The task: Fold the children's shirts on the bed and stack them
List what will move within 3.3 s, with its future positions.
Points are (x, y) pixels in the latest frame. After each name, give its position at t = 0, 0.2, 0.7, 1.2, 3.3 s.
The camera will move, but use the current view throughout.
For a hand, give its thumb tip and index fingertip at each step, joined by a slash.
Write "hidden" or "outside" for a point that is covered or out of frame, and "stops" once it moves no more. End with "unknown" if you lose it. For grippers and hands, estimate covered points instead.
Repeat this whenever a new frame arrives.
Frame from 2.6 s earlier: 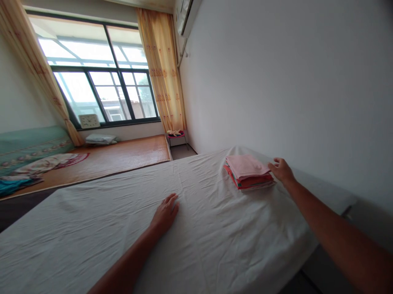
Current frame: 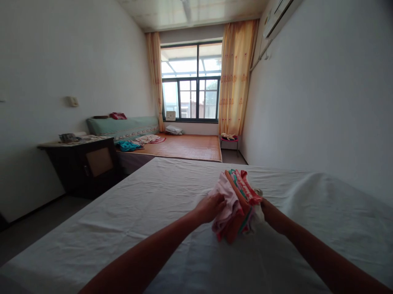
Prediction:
pink shirt with red collar: (225, 204) (213, 204) (136, 199) (108, 212) (108, 223)
green and pink striped shirt: (243, 204) (233, 210) (170, 202) (170, 202) (166, 187)
rust orange shirt: (235, 219) (224, 213) (163, 204) (163, 204) (135, 215)
red patterned shirt: (247, 189) (232, 185) (176, 200) stops
white shirt: (256, 214) (244, 200) (189, 153) (190, 191) (190, 191)
left hand: (224, 205)/(225, 203) (216, 204)/(217, 202) (142, 166)/(144, 170) (127, 180)/(126, 185) (145, 199)/(145, 200)

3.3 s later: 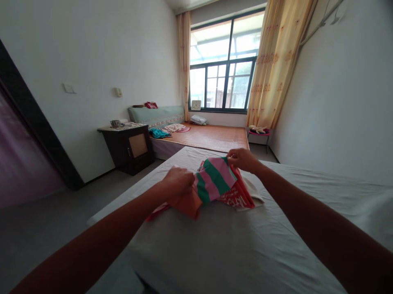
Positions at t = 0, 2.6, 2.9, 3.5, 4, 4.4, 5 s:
pink shirt with red collar: (157, 209) (157, 209) (157, 209) (174, 164) (221, 172) (286, 219) (297, 236)
green and pink striped shirt: (214, 179) (179, 155) (227, 188) (213, 171) (224, 181) stops
rust orange shirt: (186, 202) (170, 169) (208, 186) (198, 169) (202, 175) (206, 181) (206, 181)
red patterned shirt: (237, 194) (211, 149) (195, 185) (194, 182) (188, 181) (184, 181) (184, 181)
left hand: (191, 186)/(190, 187) (182, 138)/(184, 136) (204, 169)/(207, 163) (170, 143)/(174, 142) (208, 139)/(214, 140) (257, 166)/(252, 165) (267, 207)/(266, 205)
right hand: (228, 160)/(228, 163) (222, 137)/(218, 141) (234, 153)/(232, 156) (210, 161)/(209, 153) (230, 177)/(226, 165) (326, 174)/(314, 174) (339, 227)/(339, 209)

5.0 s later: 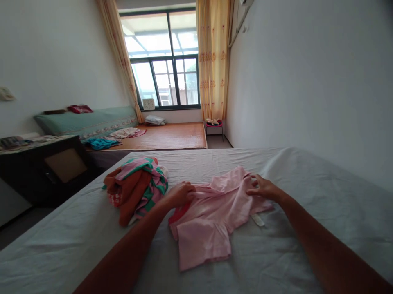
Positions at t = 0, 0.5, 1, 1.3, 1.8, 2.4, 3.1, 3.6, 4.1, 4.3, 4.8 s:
pink shirt with red collar: (215, 214) (214, 201) (214, 203) (214, 197) (206, 188) (211, 162) (225, 208) (222, 188) (218, 189) (218, 192) (221, 176)
left hand: (195, 197)/(197, 195) (175, 177)/(173, 168) (200, 261)/(219, 237) (198, 223)/(210, 225) (177, 166)/(182, 171) (167, 156)/(171, 159) (175, 228)/(179, 228) (187, 177)/(189, 176) unknown
right hand: (248, 192)/(249, 178) (253, 176)/(251, 170) (251, 184)/(251, 176) (252, 185)/(253, 183) (273, 151)/(269, 149) (285, 160)/(283, 156) (288, 245)/(281, 240) (261, 186)/(263, 185) (274, 200)/(265, 190) (264, 198)/(265, 201) (278, 169)/(277, 170)

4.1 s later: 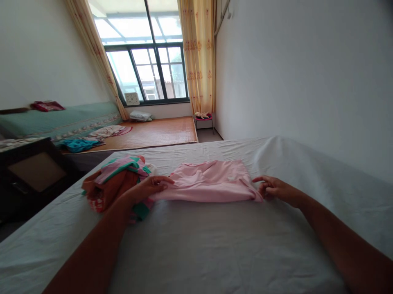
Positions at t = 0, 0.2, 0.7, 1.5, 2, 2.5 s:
pink shirt with red collar: (209, 182) (208, 186) (209, 168) (200, 121) (208, 192) (209, 187)
right hand: (262, 188)/(254, 178) (253, 186)/(254, 189) (265, 158)/(265, 159) (259, 87)/(261, 89) (272, 192)/(268, 197) (258, 173)/(256, 176)

